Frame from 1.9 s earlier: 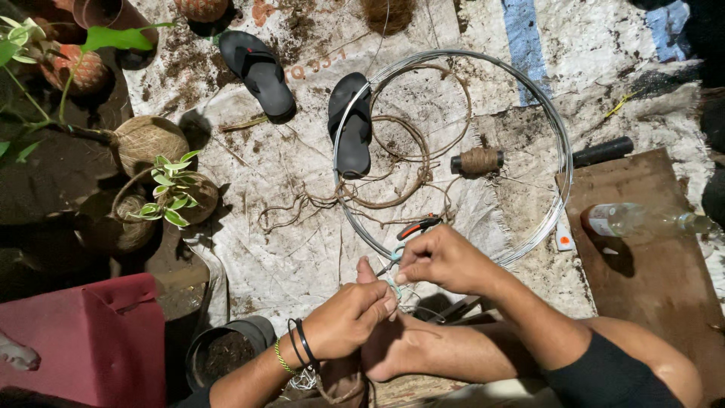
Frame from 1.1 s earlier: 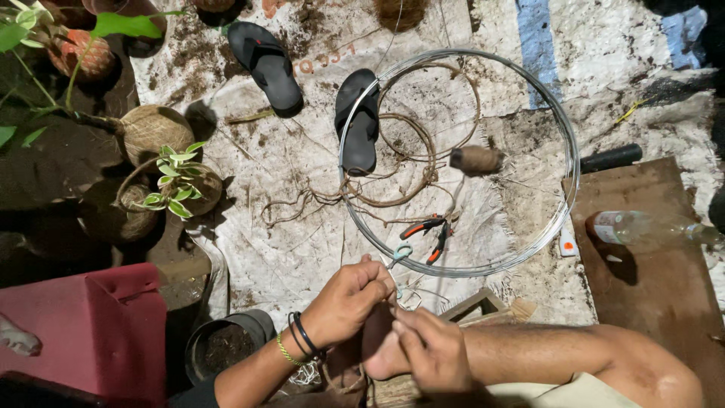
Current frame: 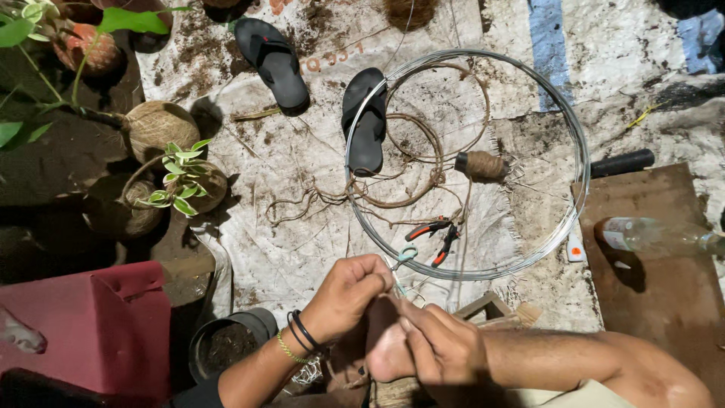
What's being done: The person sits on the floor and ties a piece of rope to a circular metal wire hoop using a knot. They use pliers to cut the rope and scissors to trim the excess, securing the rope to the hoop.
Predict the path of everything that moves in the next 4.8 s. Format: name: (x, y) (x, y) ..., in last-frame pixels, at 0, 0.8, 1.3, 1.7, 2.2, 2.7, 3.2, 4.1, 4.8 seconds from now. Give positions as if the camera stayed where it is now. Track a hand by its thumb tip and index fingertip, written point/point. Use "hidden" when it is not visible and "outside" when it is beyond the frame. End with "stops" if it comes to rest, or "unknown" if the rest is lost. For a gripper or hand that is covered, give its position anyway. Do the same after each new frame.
left hand: (383, 280)/(387, 291) (384, 279)/(381, 286) (388, 292)/(381, 308) (381, 281)/(380, 291) (396, 296)/(388, 308) (379, 277)/(378, 287) (393, 304)/(390, 313) (391, 293)/(388, 301) (392, 296)/(390, 302)
right hand: (409, 338)/(412, 326) (408, 298)/(422, 297) (403, 285)/(399, 286) (408, 293)/(427, 292) (410, 273)/(410, 275) (430, 338)/(426, 328) (418, 251)/(414, 246) (444, 289)/(438, 287) (435, 277)/(441, 269)

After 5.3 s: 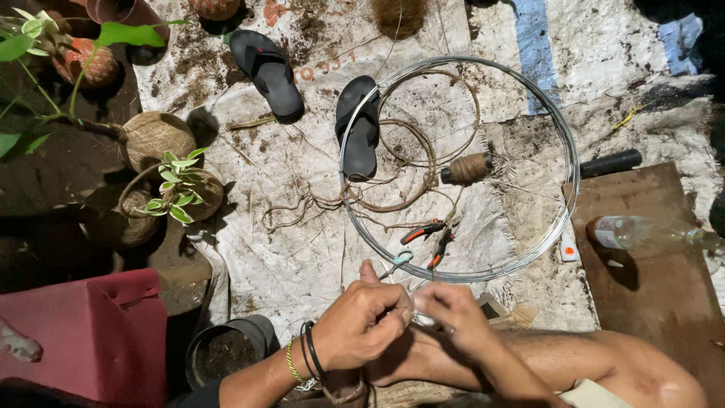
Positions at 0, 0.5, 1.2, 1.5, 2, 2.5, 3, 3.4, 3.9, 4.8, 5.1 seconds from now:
twine-wrapped wire hoop with trailing twine: (410, 311) (396, 303) (395, 303) (408, 312) (401, 306) (403, 306) (409, 314) (398, 294) (409, 311) (407, 309) (395, 297)
left hand: (402, 313)/(398, 319) (385, 290)/(383, 296) (387, 290)/(383, 297) (403, 318)/(398, 325) (394, 290)/(389, 300) (392, 310)/(388, 317) (400, 318)/(402, 321) (391, 292)/(382, 301) (402, 319)/(398, 324) (398, 314)/(394, 321) (390, 285)/(385, 294)
right hand: (415, 301)/(414, 308) (439, 350)/(433, 346) (434, 343)/(427, 330) (417, 294)/(411, 300) (428, 353)/(423, 345) (430, 274)/(434, 279) (411, 302)/(408, 308) (443, 313)/(438, 310) (410, 276)/(407, 280) (421, 263)/(420, 266) (431, 338)/(426, 330)

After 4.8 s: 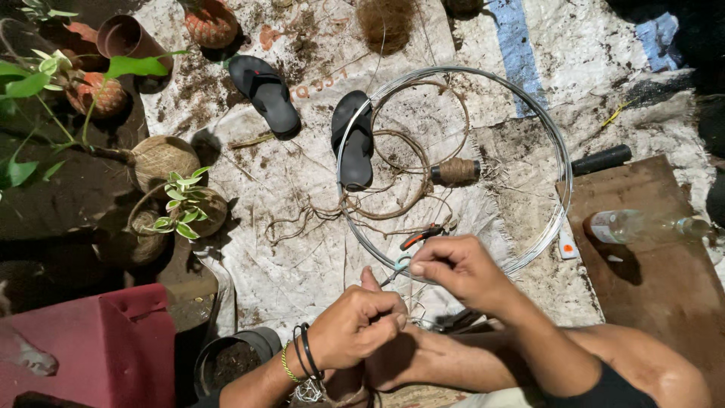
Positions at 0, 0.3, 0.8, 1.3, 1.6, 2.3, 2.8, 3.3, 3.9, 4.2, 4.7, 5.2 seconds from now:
twine-wrapped wire hoop with trailing twine: (406, 314) (393, 302) (401, 309) (403, 312) (402, 299) (390, 293) (395, 295) (379, 278) (392, 300) (378, 285) (395, 303) (388, 295)
left hand: (397, 319)/(393, 326) (387, 291)/(383, 300) (391, 312)/(392, 320) (390, 315)/(400, 317) (392, 305)/(392, 309) (380, 297)/(381, 300) (384, 291)/(384, 299) (373, 279)/(371, 283) (383, 306)/(382, 314) (374, 277)/(368, 284) (391, 311)/(387, 320) (376, 288)/(383, 295)
right hand: (418, 268)/(418, 271) (430, 341)/(425, 333) (414, 268)/(413, 268) (416, 311)/(404, 308) (403, 291)/(398, 293) (433, 243)/(431, 244) (404, 302)/(404, 310) (423, 285)/(427, 279) (396, 262)/(393, 263) (425, 325)/(423, 316) (400, 262)/(395, 262) (420, 345)/(414, 339)

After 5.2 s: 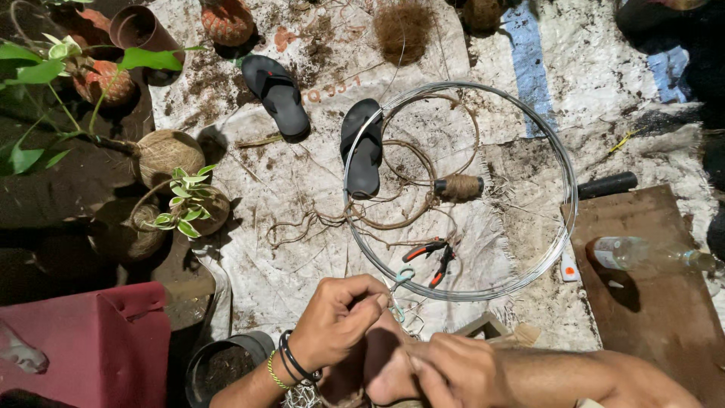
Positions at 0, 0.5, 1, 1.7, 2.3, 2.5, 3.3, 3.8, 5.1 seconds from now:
twine-wrapped wire hoop with trailing twine: (391, 306) (393, 306) (401, 310) (405, 318) (402, 309) (407, 321) (406, 312) (396, 313) (402, 308)
left hand: (379, 299)/(385, 306) (385, 309)/(382, 317) (393, 313)/(394, 327) (395, 317)/(395, 328) (392, 309)/(392, 318) (394, 324)/(401, 332) (398, 315)/(400, 303) (395, 303)/(387, 305) (394, 315)/(393, 321)
right hand: (420, 359)/(415, 353) (413, 272)/(413, 269) (406, 303)/(402, 303) (417, 333)/(415, 326) (427, 347)/(423, 339) (412, 314)/(404, 313) (413, 334)/(414, 328) (402, 331)/(401, 322) (411, 283)/(405, 284)

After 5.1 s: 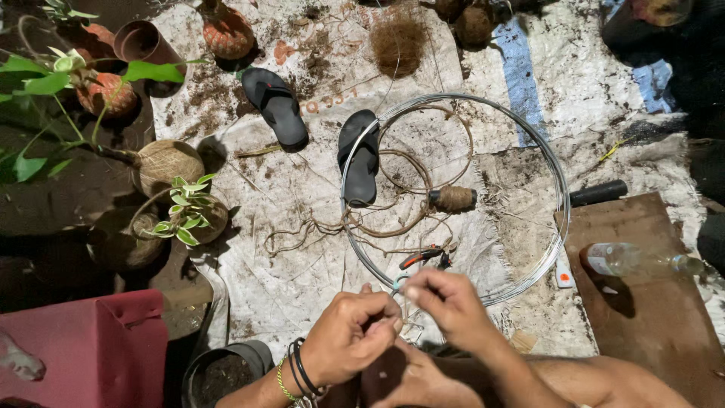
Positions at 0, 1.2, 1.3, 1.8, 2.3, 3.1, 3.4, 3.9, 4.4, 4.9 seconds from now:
left hand: (392, 322)/(391, 328) (389, 313)/(386, 318) (393, 320)/(393, 330) (384, 307)/(381, 305) (392, 322)/(385, 323) (390, 304)/(388, 303) (396, 315)/(393, 317) (394, 320)/(388, 324) (391, 303)/(390, 303) (394, 319)/(394, 322)
right hand: (409, 291)/(403, 292) (416, 342)/(413, 334) (409, 330)/(401, 323) (418, 336)/(412, 319) (401, 329)/(394, 328) (429, 349)/(428, 348) (404, 331)/(398, 331) (408, 282)/(405, 282) (410, 353)/(404, 344) (401, 283)/(394, 282)

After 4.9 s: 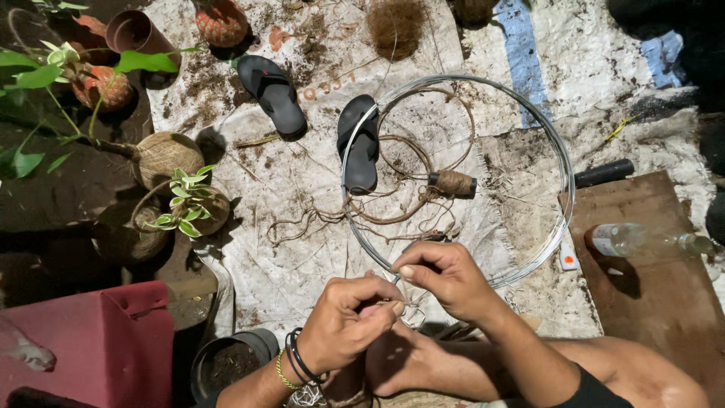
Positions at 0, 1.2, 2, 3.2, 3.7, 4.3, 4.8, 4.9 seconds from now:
twine-wrapped wire hoop with trailing twine: (404, 303) (398, 291) (398, 281) (277, 352) (239, 317) (252, 307) (201, 293) (203, 292)
left hand: (397, 307)/(397, 310) (391, 297)/(393, 295) (393, 276)/(390, 279) (246, 218)/(244, 233) (123, 221)/(129, 238) (69, 249)/(75, 261) (85, 189)/(91, 199) (118, 173)/(123, 187)
right hand: (404, 272)/(397, 271) (400, 272)/(393, 267) (402, 304)/(400, 286) (360, 334)/(356, 326) (358, 269)/(355, 268) (415, 220)/(417, 204) (437, 142)/(440, 121) (443, 103)/(445, 91)

